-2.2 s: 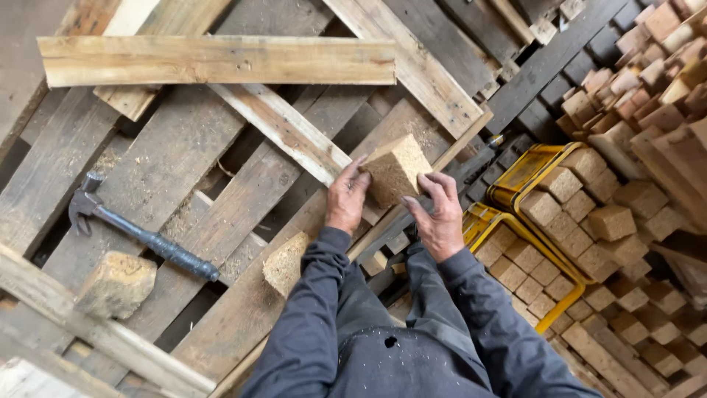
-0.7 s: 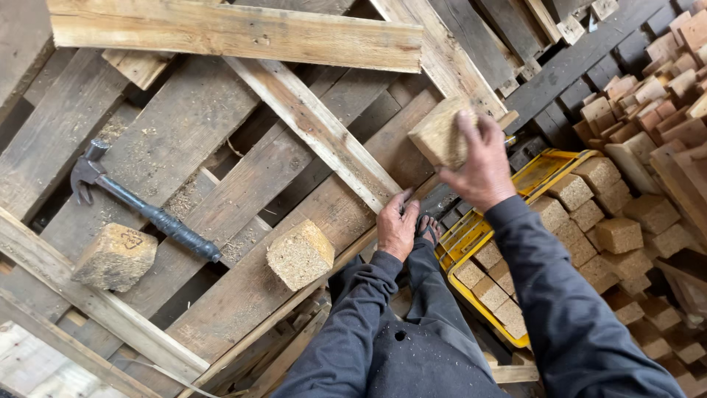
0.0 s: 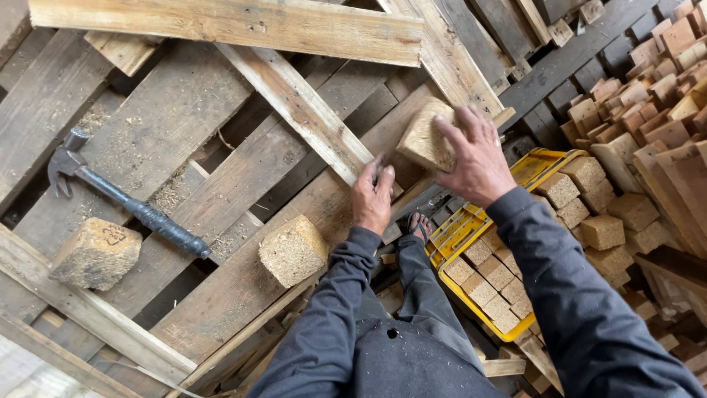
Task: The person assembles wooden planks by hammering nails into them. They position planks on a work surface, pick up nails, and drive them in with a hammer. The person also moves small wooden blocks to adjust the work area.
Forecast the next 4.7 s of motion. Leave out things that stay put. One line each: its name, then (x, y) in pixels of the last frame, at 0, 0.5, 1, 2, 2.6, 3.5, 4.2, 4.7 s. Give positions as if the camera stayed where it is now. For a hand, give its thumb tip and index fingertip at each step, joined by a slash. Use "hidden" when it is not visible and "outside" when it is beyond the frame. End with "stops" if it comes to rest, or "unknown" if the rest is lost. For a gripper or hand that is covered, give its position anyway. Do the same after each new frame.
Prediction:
chipboard block with black printed label: (431, 136) (432, 142) (431, 139) (427, 153) (446, 141) (440, 117) stops
plain chipboard block: (293, 251) (293, 251) (293, 251) (293, 251) (293, 251) (290, 238) (336, 206) (336, 206)
worn chipboard block with recycling stamp: (97, 254) (97, 254) (97, 254) (97, 254) (97, 254) (97, 254) (97, 254) (78, 233)
left hand: (392, 167)/(383, 153) (424, 119)/(416, 105) (403, 129)/(410, 113) (398, 154)/(388, 147) (421, 140)/(410, 129) (275, 248)/(283, 240) (259, 238)/(256, 228) (129, 217)/(70, 249)
right hand: (437, 178)/(440, 117) (456, 173)/(435, 119) (441, 170)/(462, 137) (428, 189)/(449, 172) (445, 161)/(451, 158) (332, 239)/(315, 202) (365, 240)/(372, 237) (268, 238)/(273, 228)

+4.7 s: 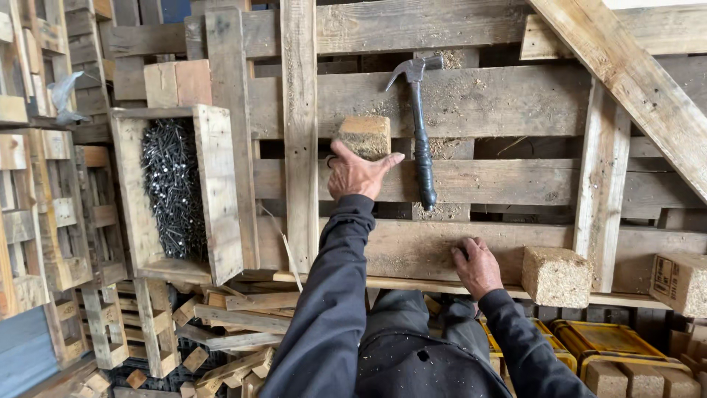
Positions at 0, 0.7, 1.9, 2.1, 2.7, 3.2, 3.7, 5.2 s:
worn chipboard block with recycling stamp: (363, 138) (415, 254) (461, 238) (447, 256) (428, 247) (449, 253) (445, 255) (438, 271)
left hand: (399, 156)/(331, 138) (426, 272)/(392, 243) (458, 217)/(432, 233) (445, 237)/(428, 214) (411, 213)/(405, 218) (415, 240)/(408, 234) (435, 244)/(431, 222) (481, 256)/(479, 258)
right hand: (451, 247)/(457, 243) (452, 283)/(453, 251) (490, 226)/(486, 207) (463, 262)/(468, 248) (448, 256)/(446, 234) (458, 305)/(444, 292) (473, 291)/(467, 266) (589, 187)/(610, 168)

